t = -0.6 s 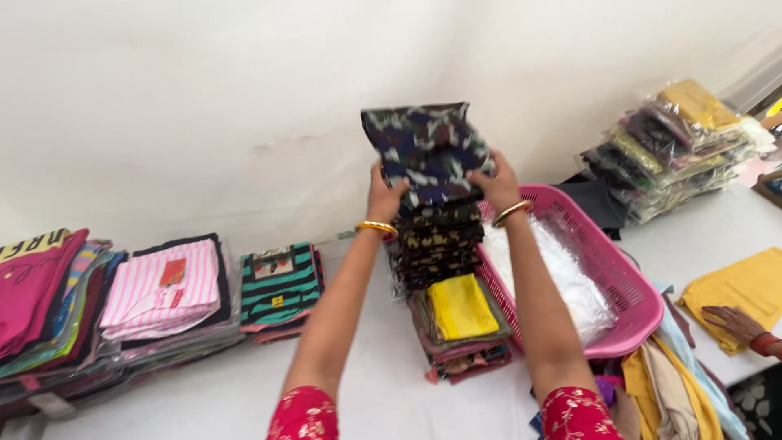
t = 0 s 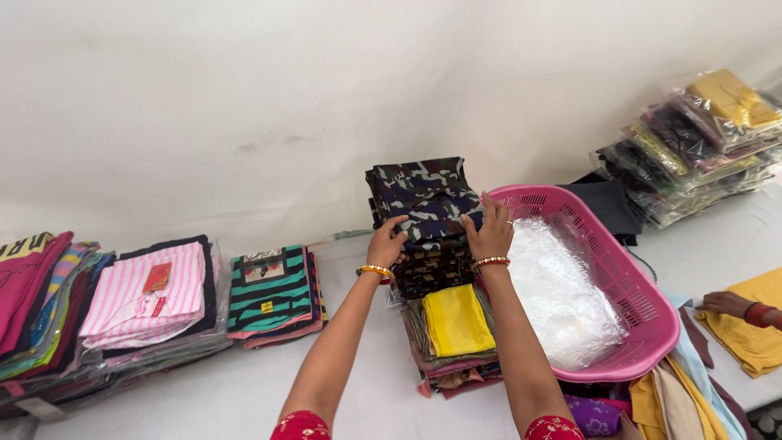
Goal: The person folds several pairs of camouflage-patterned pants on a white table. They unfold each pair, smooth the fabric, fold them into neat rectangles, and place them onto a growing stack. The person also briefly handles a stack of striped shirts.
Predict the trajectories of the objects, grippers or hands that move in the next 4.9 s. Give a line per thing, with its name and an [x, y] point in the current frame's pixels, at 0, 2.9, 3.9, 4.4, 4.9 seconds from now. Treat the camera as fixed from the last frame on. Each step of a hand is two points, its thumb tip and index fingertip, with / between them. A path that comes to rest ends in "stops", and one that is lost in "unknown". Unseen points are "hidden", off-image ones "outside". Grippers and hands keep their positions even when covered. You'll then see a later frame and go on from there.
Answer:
green and navy camouflage pants: [423, 198] [432, 172] stops
left hand: [404, 233]/[405, 218] outside outside outside outside
right hand: [461, 217]/[484, 197] outside outside outside outside

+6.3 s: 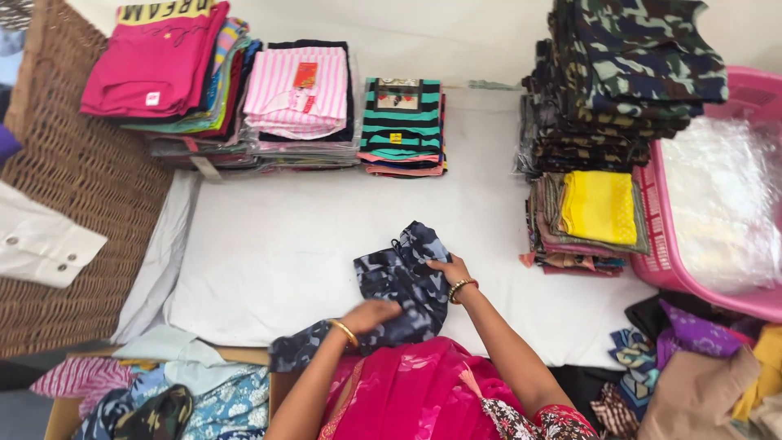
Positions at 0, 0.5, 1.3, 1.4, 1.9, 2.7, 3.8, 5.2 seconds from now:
blue camouflage pants: [393, 297] [398, 294] [376, 290] [374, 293] [371, 296] [342, 282] [338, 304] [359, 290]
left hand: [394, 308]/[393, 309] [389, 265]/[382, 254] [369, 286]/[363, 274] [370, 294]/[364, 282] [364, 307]/[355, 293] [336, 235]/[328, 213] [331, 217]/[365, 213] [380, 255]/[378, 255]
right hand: [428, 261]/[430, 258] [448, 248]/[457, 237] [444, 237]/[426, 227] [442, 240]/[426, 231] [432, 250]/[421, 235] [411, 210]/[425, 203] [400, 270]/[398, 255] [427, 249]/[430, 235]

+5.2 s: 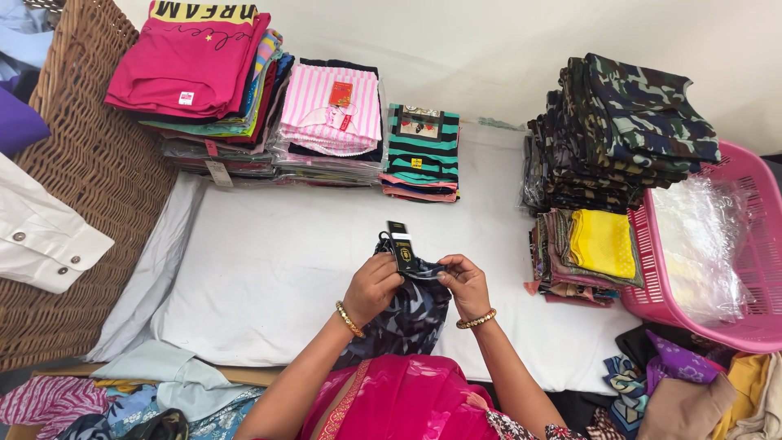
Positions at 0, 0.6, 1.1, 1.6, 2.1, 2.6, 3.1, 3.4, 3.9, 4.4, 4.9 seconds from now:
blue camouflage pants: [401, 315] [414, 304] [399, 320] [393, 319] [395, 310] [444, 242] [351, 229] [338, 275] [335, 279] stops
left hand: [398, 280]/[398, 280] [397, 297]/[399, 301] [409, 283]/[399, 273] [404, 265]/[393, 258] [414, 230]/[427, 228] [387, 198]/[396, 185] [140, 227]/[124, 211] [141, 216]/[121, 210] [237, 282]/[224, 267] [267, 291]/[253, 277] [265, 291]/[254, 278]
right hand: [438, 275]/[441, 262] [458, 241]/[465, 232] [436, 273]/[437, 271] [417, 282]/[427, 249] [428, 259]/[443, 225] [475, 230]/[480, 223] [543, 241]/[545, 233] [509, 263]/[509, 247] [494, 310]/[494, 304] [484, 352]/[485, 346] [489, 342]/[497, 333]

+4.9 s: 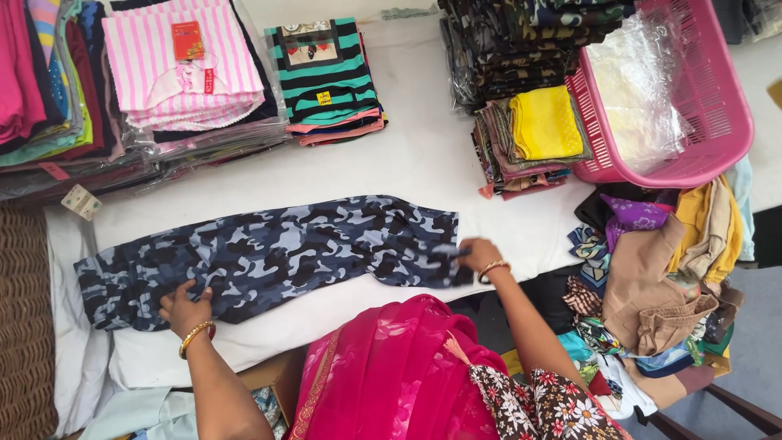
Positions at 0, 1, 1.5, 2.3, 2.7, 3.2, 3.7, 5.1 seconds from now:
blue camouflage pants: [275, 254] [325, 245] [309, 248] [306, 250] [312, 248] [325, 239] [262, 257] [314, 238]
left hand: [212, 292]/[194, 284] [205, 280]/[198, 273] [212, 246]/[212, 227] [166, 256]/[123, 253] [169, 285]/[160, 289] [165, 275]/[143, 268] [285, 240]/[287, 238] [357, 235]/[356, 208]
right hand: [457, 261]/[463, 250] [496, 191]/[506, 177] [481, 205]/[481, 192] [480, 204]/[494, 185] [488, 184]/[502, 182] [490, 159]/[504, 158] [345, 231]/[342, 214] [391, 261]/[382, 253]

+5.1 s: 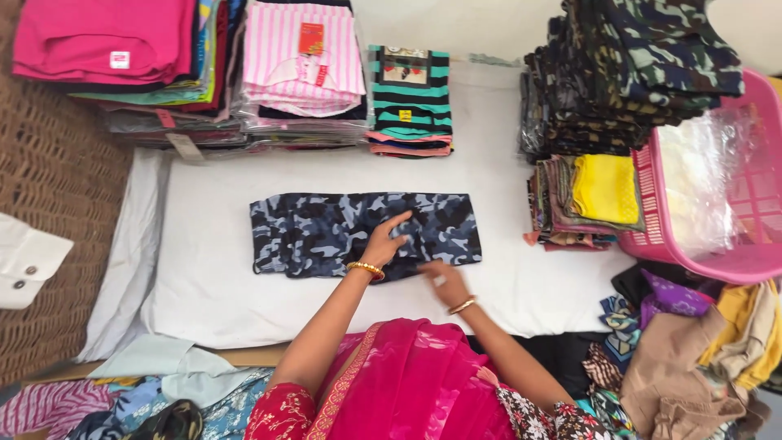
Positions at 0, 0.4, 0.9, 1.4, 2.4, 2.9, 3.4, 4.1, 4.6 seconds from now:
blue camouflage pants: [364, 233] [374, 232] [368, 233] [372, 236] [324, 237] [325, 233] [316, 233] [364, 245] [369, 242]
left hand: [405, 240]/[410, 215] [414, 228]/[418, 196] [390, 258]/[388, 232] [370, 239]/[372, 230] [274, 233]/[250, 232] [273, 228]/[259, 228] [276, 222]/[274, 221] [383, 276]/[370, 254] [328, 266]/[308, 245]
right hand: [430, 274]/[423, 264] [456, 245]/[460, 238] [470, 260]/[466, 257] [449, 237]/[458, 232] [399, 285]/[393, 270] [403, 286]/[397, 272] [408, 289]/[403, 277] [425, 255]/[422, 252] [412, 255]/[425, 238]

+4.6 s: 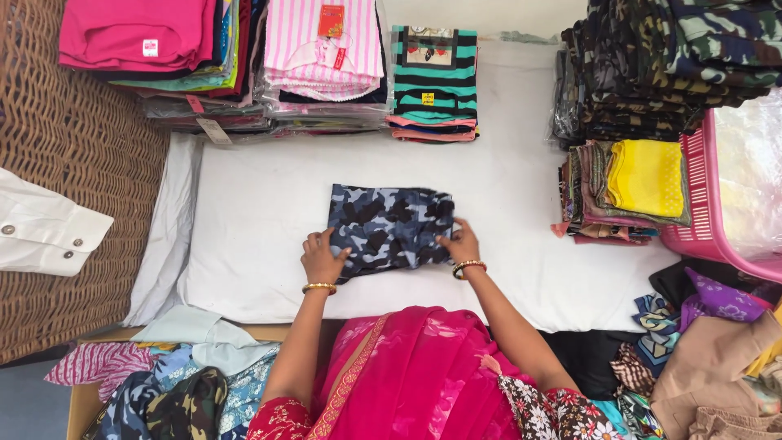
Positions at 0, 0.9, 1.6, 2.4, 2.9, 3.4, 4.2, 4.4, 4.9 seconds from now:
left hand: [349, 250]/[331, 230] [367, 267]/[372, 253] [382, 274]/[380, 230] [374, 270]/[377, 231] [373, 270]/[376, 230] [378, 244]/[379, 218] [387, 224]/[389, 199] [367, 215]/[361, 189] [366, 212]/[358, 186]
right hand: [434, 242]/[448, 224] [427, 218]/[435, 203] [441, 255]/[433, 238] [458, 249]/[460, 241] [447, 247]/[457, 242] [431, 226]/[440, 209] [396, 241]/[396, 211] [426, 213]/[430, 187] [430, 211]/[445, 180]

